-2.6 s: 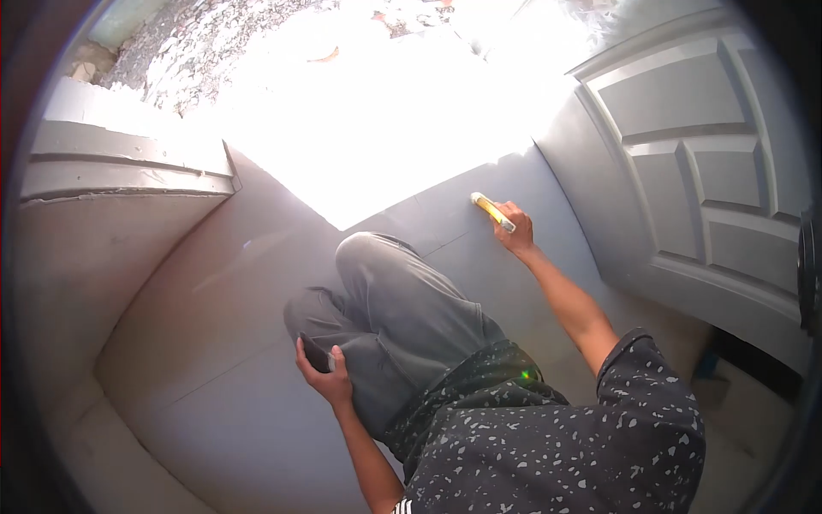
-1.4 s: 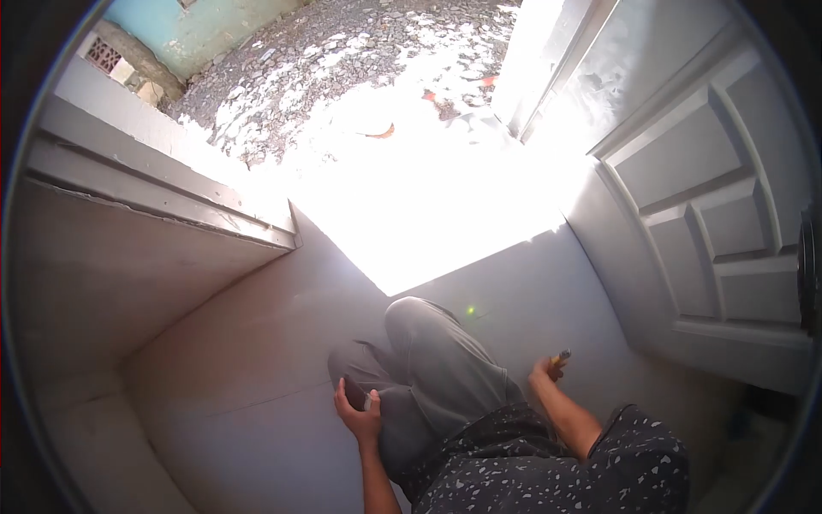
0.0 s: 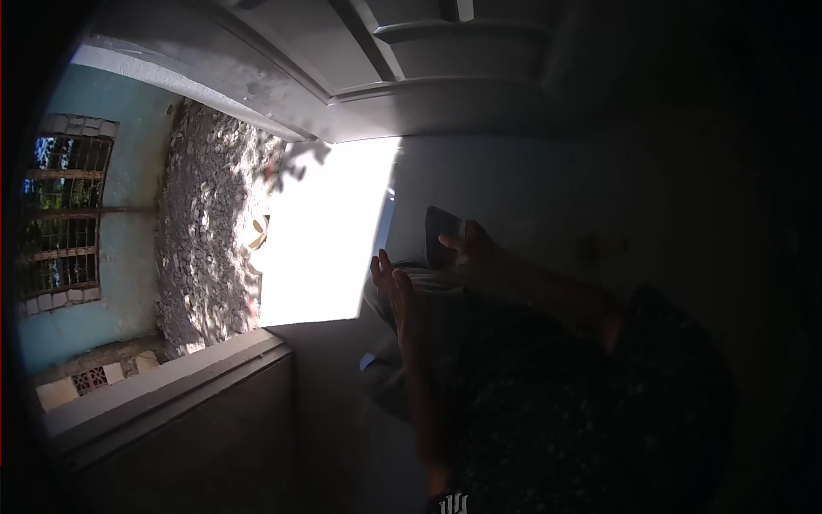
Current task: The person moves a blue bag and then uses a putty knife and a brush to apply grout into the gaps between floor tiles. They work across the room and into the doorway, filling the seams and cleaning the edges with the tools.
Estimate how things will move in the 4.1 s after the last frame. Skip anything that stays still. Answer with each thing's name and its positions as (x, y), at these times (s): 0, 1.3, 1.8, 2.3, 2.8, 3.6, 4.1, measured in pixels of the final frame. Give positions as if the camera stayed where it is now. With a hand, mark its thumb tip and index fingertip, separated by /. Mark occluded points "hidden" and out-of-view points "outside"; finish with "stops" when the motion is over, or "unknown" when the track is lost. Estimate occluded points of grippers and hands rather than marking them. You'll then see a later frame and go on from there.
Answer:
flat metal putty knife: (443, 236) (447, 197) (466, 155) (463, 163) (461, 225) hidden hidden
left hand: (394, 272)/(383, 254) (381, 395)/(376, 399) (380, 395)/(377, 400) (382, 398)/(378, 403) (387, 406)/(382, 409) (365, 357)/(349, 361) (368, 368)/(349, 369)
right hand: (441, 239)/(443, 235) (438, 188)/(449, 186) (456, 158)/(474, 149) (452, 171)/(464, 167) (440, 227)/(449, 222) (429, 228)/(437, 224) (467, 216)/(473, 213)

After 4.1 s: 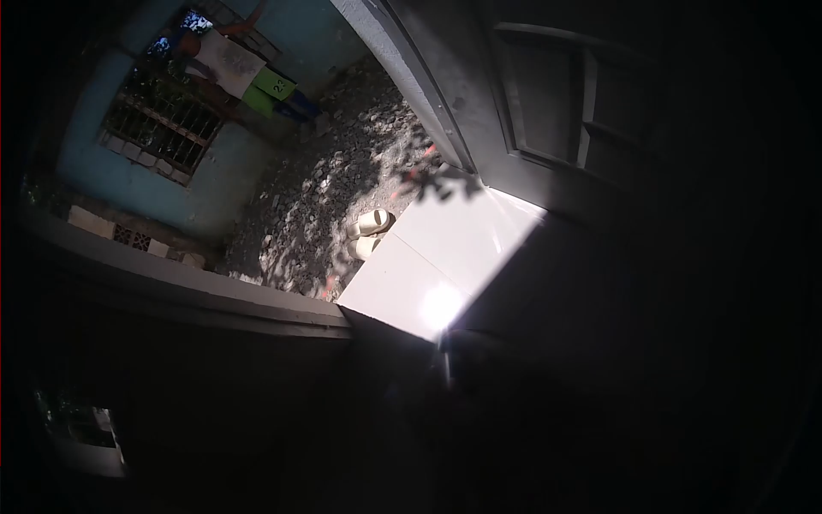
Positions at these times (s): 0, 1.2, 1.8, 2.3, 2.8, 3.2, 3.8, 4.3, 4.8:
yellow-handled paintbrush: hidden (620, 334) (461, 239) (488, 275) (459, 227) (500, 210) hidden hidden hidden
flat metal putty knife: hidden (425, 397) (382, 269) (383, 255) (382, 256) (382, 254) (438, 258) (519, 235) (516, 208)
left hand: (440, 389)/(420, 382) (437, 399)/(418, 392) (387, 274)/(373, 262) (389, 258)/(373, 251) (388, 258)/(373, 251) (391, 257)/(373, 251) (446, 262)/(441, 250) (420, 261)/(398, 251) (408, 278)/(372, 269)
right hand: (571, 303)/(576, 303) (601, 335)/(606, 334) (449, 239)/(456, 240) (477, 271)/(489, 268) (481, 226)/(487, 222) (494, 211)/(507, 208) (555, 324)/(567, 325) (522, 246)/(527, 241) (519, 222)/(521, 219)

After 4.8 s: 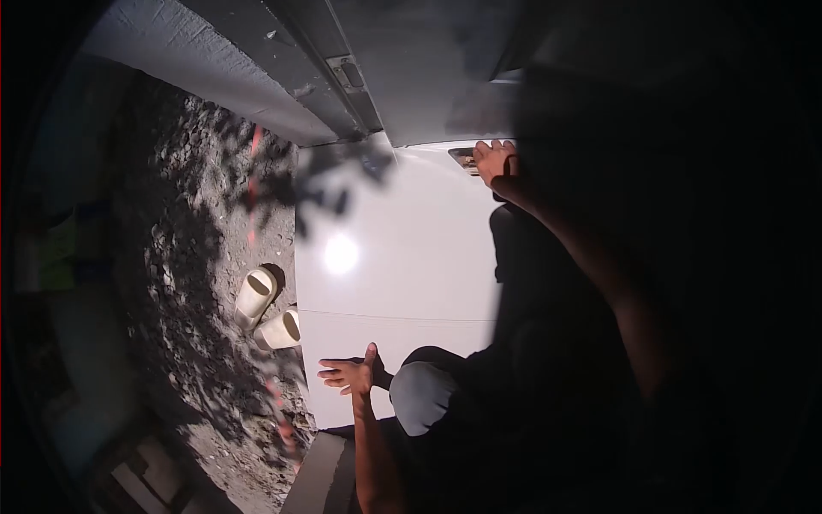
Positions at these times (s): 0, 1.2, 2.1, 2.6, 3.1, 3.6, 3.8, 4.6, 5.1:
flat metal putty knife: (466, 159) (389, 156) (302, 183) (299, 269) (467, 246) (439, 206) (301, 240) (412, 206) (410, 236)
cream slide sandal: (254, 297) (254, 297) (254, 297) (254, 297) (254, 297) (259, 302) (250, 326) stops
cream slide sandal: (280, 330) (280, 330) (280, 330) (280, 330) (282, 328) (296, 316) (281, 342) stops
left hand: (374, 345)/(319, 366) (378, 342)/(323, 366) (383, 344)/(327, 365) (379, 341)/(325, 363) (278, 327)/(257, 335) (270, 313)/(264, 311) (262, 337)/(258, 341) (397, 300)/(388, 285) (415, 259)/(407, 234)
right hand: (484, 180)/(485, 173) (400, 167)/(405, 161) (314, 194)/(318, 189) (318, 271)/(316, 262) (447, 243)/(451, 231) (427, 222)/(439, 216) (316, 239)/(327, 230) (399, 191)/(413, 181) (474, 280)/(483, 249)

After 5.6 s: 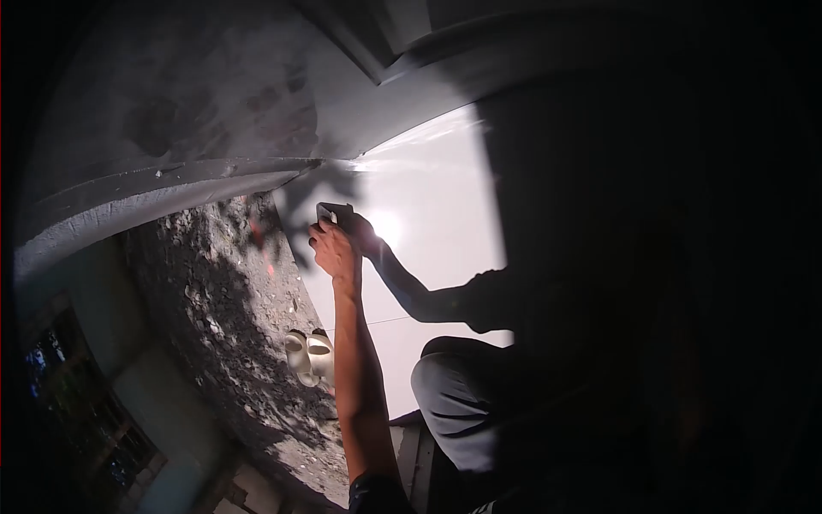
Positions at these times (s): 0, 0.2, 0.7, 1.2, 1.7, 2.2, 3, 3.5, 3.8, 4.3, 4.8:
yellow-handled paintbrush: hidden hidden hidden (504, 148) (599, 180) (628, 227) (604, 104) (386, 242) (595, 232) (536, 226) (636, 239)
flat metal putty knife: (326, 216) (442, 211) (276, 282) (344, 327) (471, 153) (495, 118) (454, 205) (432, 323) (463, 307) (495, 284) (504, 260)
left hand: (347, 223)/(333, 215) (441, 231)/(427, 207) (287, 274)/(279, 272) (357, 345)/(343, 321) (499, 165)/(498, 146) (535, 125)/(526, 117) (454, 214)/(450, 206) (440, 337)/(422, 314) (473, 337)/(457, 304) (521, 300)/(518, 280) (543, 274)/(541, 257)
right hand: (626, 216)/(627, 208) (631, 212)/(625, 210) (644, 165)/(651, 154) (468, 162)/(469, 134) (580, 175)/(580, 164) (615, 221)/(614, 209) (612, 117)/(610, 96) (400, 252)/(407, 231) (550, 243)/(559, 222) (516, 237)/(520, 230) (628, 241)/(623, 239)

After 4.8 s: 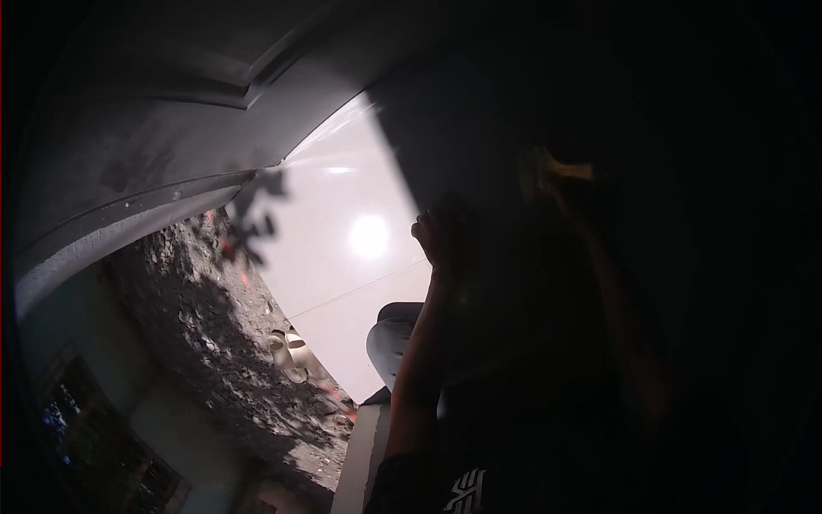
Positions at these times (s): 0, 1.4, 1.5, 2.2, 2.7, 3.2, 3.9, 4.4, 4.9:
yellow-handled paintbrush: (555, 168) (377, 202) (328, 202) (249, 211) (330, 181) (419, 109) (717, 267) (714, 280) (743, 211)
flat metal putty knife: (428, 221) (345, 288) (360, 294) (298, 230) (265, 192) (258, 245) (514, 292) hidden hidden
left hand: (471, 227)/(464, 210) (347, 291)/(345, 286) (361, 303)/(352, 291) (326, 274)/(319, 257) (274, 203)/(268, 185) (262, 256)/(256, 252) (511, 254)/(510, 228) unknown
right hand: (543, 172)/(543, 173) (391, 200)/(398, 183) (334, 213)/(341, 188) (245, 209)/(255, 189) (331, 183)/(343, 153) (398, 105)/(403, 103) (660, 268)/(663, 253) (702, 261)/(699, 251) (735, 209)/(726, 200)

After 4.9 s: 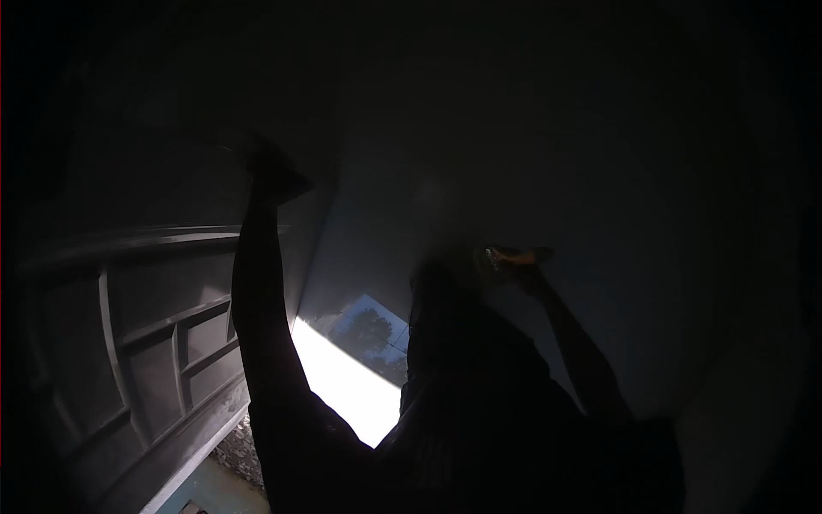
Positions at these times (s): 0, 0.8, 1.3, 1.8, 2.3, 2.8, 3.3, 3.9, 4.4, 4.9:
yellow-handled paintbrush: (509, 258) (659, 224) (462, 58) (467, 63) (471, 61) (520, 115) (429, 78) (530, 101) stops
flat metal putty knife: (290, 181) (320, 208) (352, 193) (481, 187) (563, 228) (633, 251) (627, 265) (567, 153) (508, 161) (511, 185)
gray paneled door: (148, 328) (169, 300) (253, 347) (315, 435) (418, 483) (503, 342) (506, 248) stops
left hand: (293, 160)/(258, 137) (309, 185)/(281, 169) (326, 182)/(300, 178) (444, 192)/(420, 208) (539, 238)/(536, 272) (612, 277)/(604, 291) (617, 295)/(606, 277) (573, 177)/(573, 178) (572, 158)/(566, 172) (569, 160)/(564, 176)
right hand: (504, 260)/(498, 255) (649, 217)/(652, 229) (461, 66)/(467, 75) (462, 66)/(462, 73) (472, 71)/(464, 75) (521, 121)/(507, 117) (441, 87)/(441, 77) (570, 133)/(537, 137) (514, 148)/(503, 150) (505, 170)/(499, 169)

